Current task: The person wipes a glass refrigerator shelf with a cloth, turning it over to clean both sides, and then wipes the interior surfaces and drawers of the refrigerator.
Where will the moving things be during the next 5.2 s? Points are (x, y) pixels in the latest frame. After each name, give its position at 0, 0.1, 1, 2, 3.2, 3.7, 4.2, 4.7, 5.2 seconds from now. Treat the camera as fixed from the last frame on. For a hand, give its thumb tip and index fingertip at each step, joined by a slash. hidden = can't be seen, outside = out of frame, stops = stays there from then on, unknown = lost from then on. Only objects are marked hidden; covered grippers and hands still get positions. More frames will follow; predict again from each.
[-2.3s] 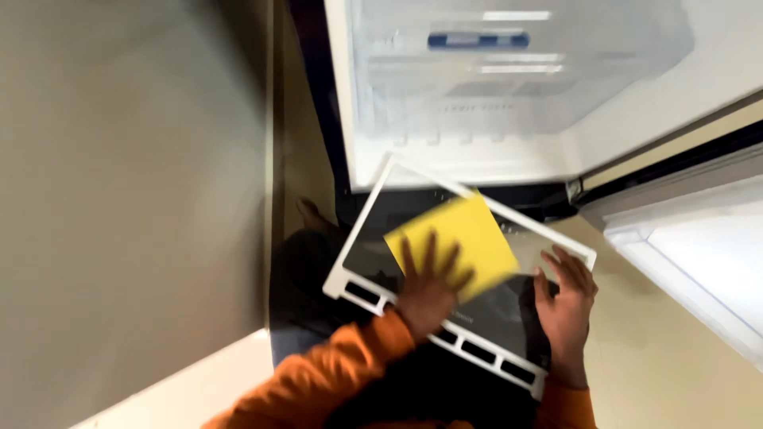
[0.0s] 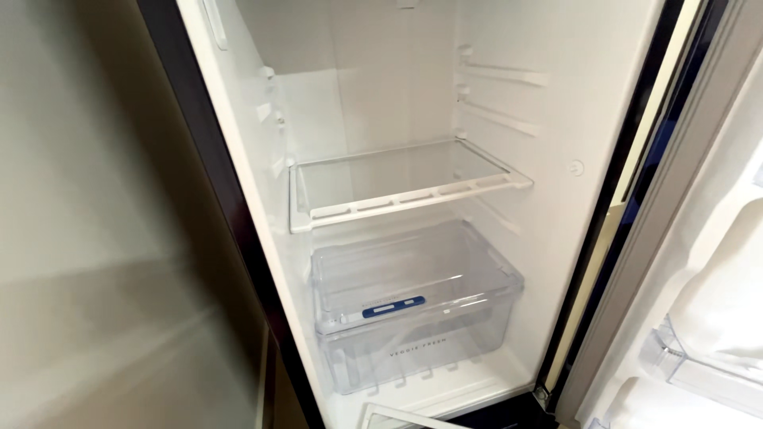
yellow cleaning cloth: hidden hidden outside outside (438, 427) (430, 428) (527, 410) outside (507, 409)

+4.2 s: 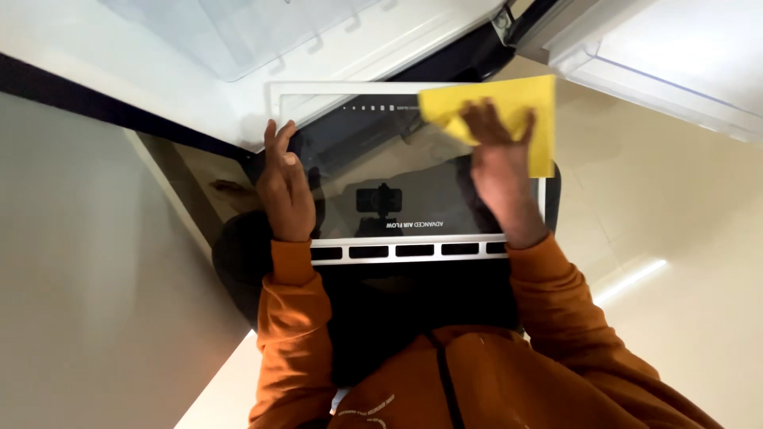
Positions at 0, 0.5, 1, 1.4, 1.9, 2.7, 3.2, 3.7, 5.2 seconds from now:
yellow cleaning cloth: (498, 124) (371, 178) (473, 126) (378, 178) (399, 200) (389, 213) (578, 192) (385, 220) (343, 126)
left hand: (289, 155)/(283, 122) (283, 156)/(280, 122) (282, 162)/(293, 129) (215, 162)/(274, 116) (288, 165)/(274, 111) (297, 174)/(285, 116) (308, 173)/(293, 118) (302, 165)/(300, 123) (267, 150)/(265, 139)
right hand: (486, 146)/(465, 109) (369, 206)/(336, 202) (451, 153)/(429, 129) (383, 217)/(353, 224) (381, 243)/(357, 246) (346, 243)/(338, 235) (540, 225)/(507, 227) (361, 264)/(338, 259) (308, 163)/(311, 97)

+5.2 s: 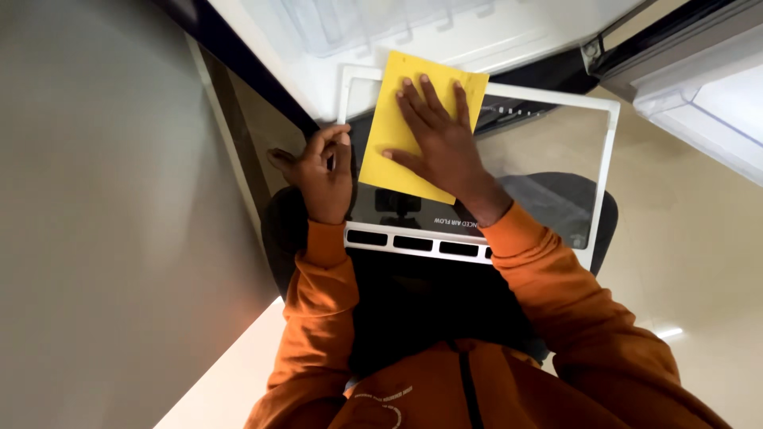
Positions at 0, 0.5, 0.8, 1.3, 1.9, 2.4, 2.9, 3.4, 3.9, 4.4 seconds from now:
yellow cleaning cloth: (422, 126) (414, 135) (419, 133) (401, 134) (417, 257) (397, 233) (404, 236) (398, 235) (413, 238) (509, 257)
left hand: (346, 138)/(346, 128) (330, 134)/(337, 130) (334, 140)/(331, 125) (334, 132)/(332, 115) (344, 138)/(340, 117) (341, 138)/(341, 118) (335, 137)/(336, 114) (339, 139)/(338, 114) (340, 138)/(340, 112) (345, 133)/(343, 115)
right hand: (381, 156)/(398, 95) (393, 138)/(381, 120) (398, 108)/(405, 61) (384, 110)/(366, 88) (374, 239)/(360, 206) (357, 246)/(350, 207) (359, 230)/(361, 220) (364, 231)/(354, 226) (383, 231)/(379, 228) (487, 237)/(474, 231)

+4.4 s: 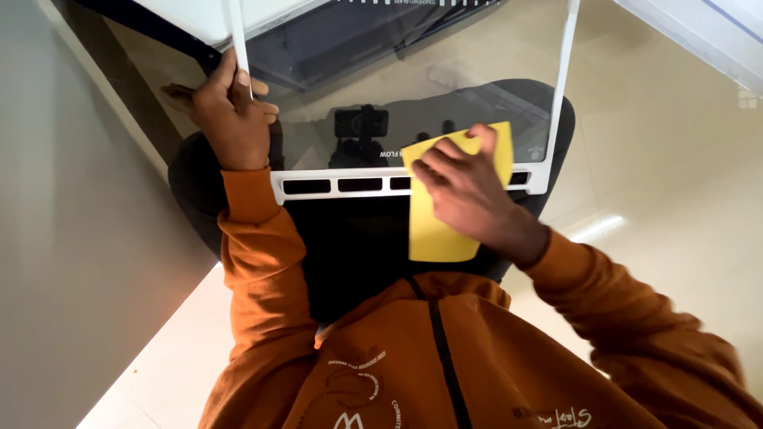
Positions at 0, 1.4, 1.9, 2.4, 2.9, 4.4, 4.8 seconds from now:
white-framed glass refrigerator shelf: (405, 83) (396, 78) (396, 78) (396, 78) (396, 78) (424, 64) (414, 57)
yellow cleaning cloth: (457, 191) (455, 141) (416, 127) (410, 123) (415, 73) (316, 109) (330, 102)
left hand: (241, 65)/(235, 42) (331, 104)/(331, 56) (367, 106)/(365, 80) (355, 102)/(351, 76) (318, 89)/(306, 64) (246, 56)/(250, 49) (238, 57)/(254, 59)
right hand: (431, 171)/(417, 167) (483, 84)/(445, 72) (435, 97)/(432, 90) (501, 85)/(441, 73) (458, 120)/(466, 101) (307, 171)/(289, 166) (327, 161)/(319, 167)

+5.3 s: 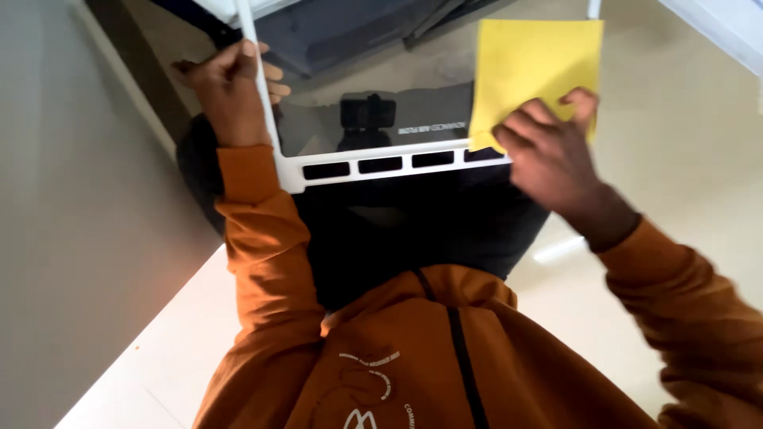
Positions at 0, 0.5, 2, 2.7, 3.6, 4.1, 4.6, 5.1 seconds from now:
white-framed glass refrigerator shelf: (427, 62) (406, 59) (413, 66) (386, 90) (431, 125) (429, 89) (449, 74) (443, 97)
yellow cleaning cloth: (536, 83) (614, 97) hidden (576, 83) (608, 73) (585, 43) (597, 16) (655, 22)
left hand: (247, 40)/(264, 46) (248, 48)/(264, 55) (216, 100)/(231, 82) (235, 86)/(245, 68) (244, 85)/(266, 81) (220, 77)/(260, 83) (149, 182)/(259, 114) (97, 104)/(192, 93)
right hand: (510, 131)/(497, 138) (641, 87)/(626, 95) unknown

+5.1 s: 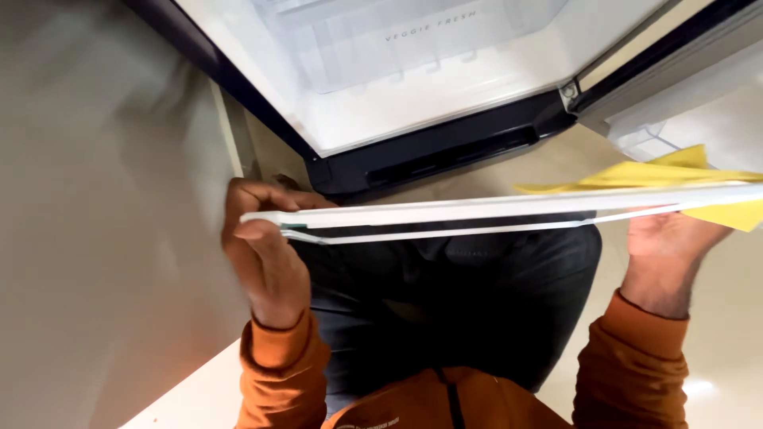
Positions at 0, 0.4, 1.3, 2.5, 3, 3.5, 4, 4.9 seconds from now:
white-framed glass refrigerator shelf: (477, 217) (461, 222) (463, 223) (451, 227) (428, 222) (444, 227) (447, 225) (478, 220)
yellow cleaning cloth: (668, 179) (623, 133) (605, 267) (545, 207) (537, 248) (482, 206) (465, 207) (440, 273)
left hand: (242, 231)/(288, 208) (380, 203)/(396, 184) (496, 169)/(509, 169) (485, 173)/(494, 172) (494, 169)/(496, 170) (495, 175)/(490, 177) (488, 172)/(494, 171) (486, 183)/(514, 171)
right hand: (737, 159)/(697, 135) (662, 168)/(634, 161) (676, 224)/(702, 234) (618, 209)/(606, 163) (621, 246)/(621, 219) (537, 209)/(550, 170) (518, 208)/(527, 164) (507, 235)/(517, 211)

